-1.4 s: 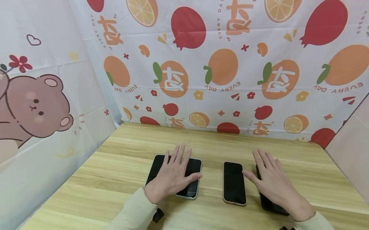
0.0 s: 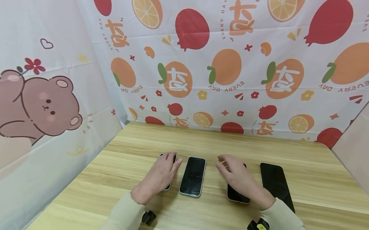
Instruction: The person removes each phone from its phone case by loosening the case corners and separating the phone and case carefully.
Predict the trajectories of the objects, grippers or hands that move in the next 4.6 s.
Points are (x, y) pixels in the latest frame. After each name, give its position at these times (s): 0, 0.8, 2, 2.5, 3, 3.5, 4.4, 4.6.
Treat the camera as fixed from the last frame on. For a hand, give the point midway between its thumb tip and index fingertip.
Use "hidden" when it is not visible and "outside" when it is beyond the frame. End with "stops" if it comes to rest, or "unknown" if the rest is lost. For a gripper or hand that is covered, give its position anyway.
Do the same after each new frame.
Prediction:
black-screen smartphone: (166, 171) (166, 171) (166, 171) (166, 171) (166, 169) (168, 165) (190, 161) (196, 162)
light blue phone case: (166, 172) (166, 172) (166, 172) (166, 172) (166, 170) (168, 165) (190, 162) (196, 163)
left hand: (168, 158) (156, 162) (151, 170) (151, 167) (151, 163) (156, 160) (177, 156) (184, 155)
right hand: (206, 162) (179, 165) (158, 172) (159, 171) (163, 167) (168, 163) (190, 158) (197, 158)

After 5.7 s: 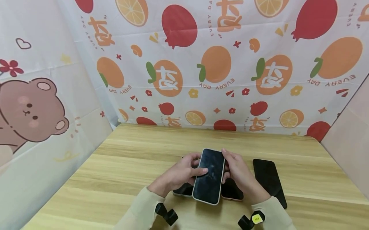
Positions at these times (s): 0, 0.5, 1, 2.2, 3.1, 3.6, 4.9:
black-screen smartphone: (209, 176) (208, 177) (208, 175) (205, 165) (205, 164) (204, 164) (207, 165)
light blue phone case: (209, 177) (208, 177) (208, 176) (205, 166) (205, 165) (204, 165) (207, 167)
left hand: (199, 165) (199, 164) (199, 164) (191, 155) (191, 155) (191, 155) (194, 158)
right hand: (210, 155) (213, 156) (214, 156) (203, 176) (204, 178) (202, 177) (208, 176)

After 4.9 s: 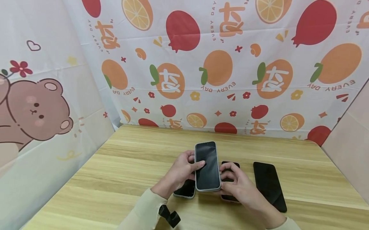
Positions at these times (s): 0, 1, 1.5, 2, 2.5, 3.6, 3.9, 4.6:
black-screen smartphone: (208, 166) (208, 168) (210, 166) (208, 166) (211, 160) (212, 149) (211, 147) (208, 147)
light blue phone case: (208, 167) (208, 169) (209, 167) (206, 167) (193, 163) (163, 167) (160, 169) (159, 172)
left hand: (195, 158) (193, 159) (194, 157) (190, 157) (179, 154) (147, 157) (145, 159) (143, 166)
right hand: (208, 177) (209, 174) (209, 173) (208, 172) (212, 167) (211, 153) (210, 151) (206, 150)

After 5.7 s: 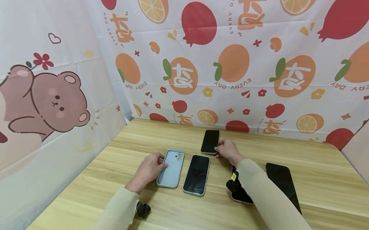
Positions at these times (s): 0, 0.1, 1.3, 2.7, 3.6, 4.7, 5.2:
black-screen smartphone: (197, 174) (197, 174) (197, 174) (197, 174) (201, 172) (203, 169) (218, 173)
light blue phone case: (197, 176) (197, 176) (197, 176) (197, 176) (201, 173) (202, 170) (217, 174)
left hand: (156, 162) (155, 163) (171, 157) (183, 167) (186, 163) (192, 163) (207, 166)
right hand: (207, 147) (207, 146) (206, 149) (198, 174) (204, 169) (206, 164) (217, 157)

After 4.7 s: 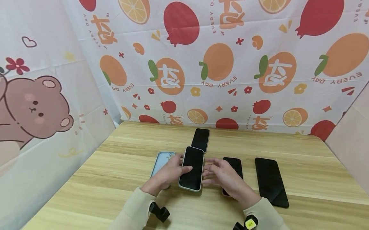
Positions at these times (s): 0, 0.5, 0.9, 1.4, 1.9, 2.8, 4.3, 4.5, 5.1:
black-screen smartphone: (192, 168) (207, 171) (211, 175) (215, 173) (215, 171) (211, 165) (207, 161) (206, 161) (209, 163)
light blue phone case: (192, 169) (207, 172) (211, 175) (215, 173) (215, 172) (211, 166) stops
left hand: (181, 163) (196, 165) (201, 168) (204, 164) (205, 164) (196, 159) (192, 156) (192, 156) (194, 159)
right hand: (195, 163) (205, 156) (211, 154) (216, 151) (219, 152) (208, 160) (206, 177) (205, 177) (207, 169)

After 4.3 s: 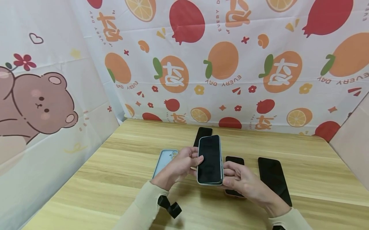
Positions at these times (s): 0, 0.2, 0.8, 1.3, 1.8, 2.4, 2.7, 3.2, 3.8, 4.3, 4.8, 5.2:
black-screen smartphone: (210, 160) (209, 160) (212, 162) (212, 160) (212, 161) (213, 162) (212, 162) (214, 160) (219, 157) (223, 152) (225, 146) (224, 143)
light blue phone case: (210, 161) (210, 161) (212, 162) (212, 161) (212, 162) (213, 163) (211, 163) (213, 161) (207, 160) (203, 162) (198, 166) (197, 170)
left hand: (196, 154) (195, 154) (198, 157) (197, 157) (198, 157) (197, 158) (196, 157) (195, 156) (192, 154) (186, 156) (181, 158) (182, 162)
right hand: (209, 175) (208, 175) (210, 168) (213, 169) (215, 167) (213, 166) (212, 167) (214, 165) (218, 162) (223, 156) (225, 149) (223, 145)

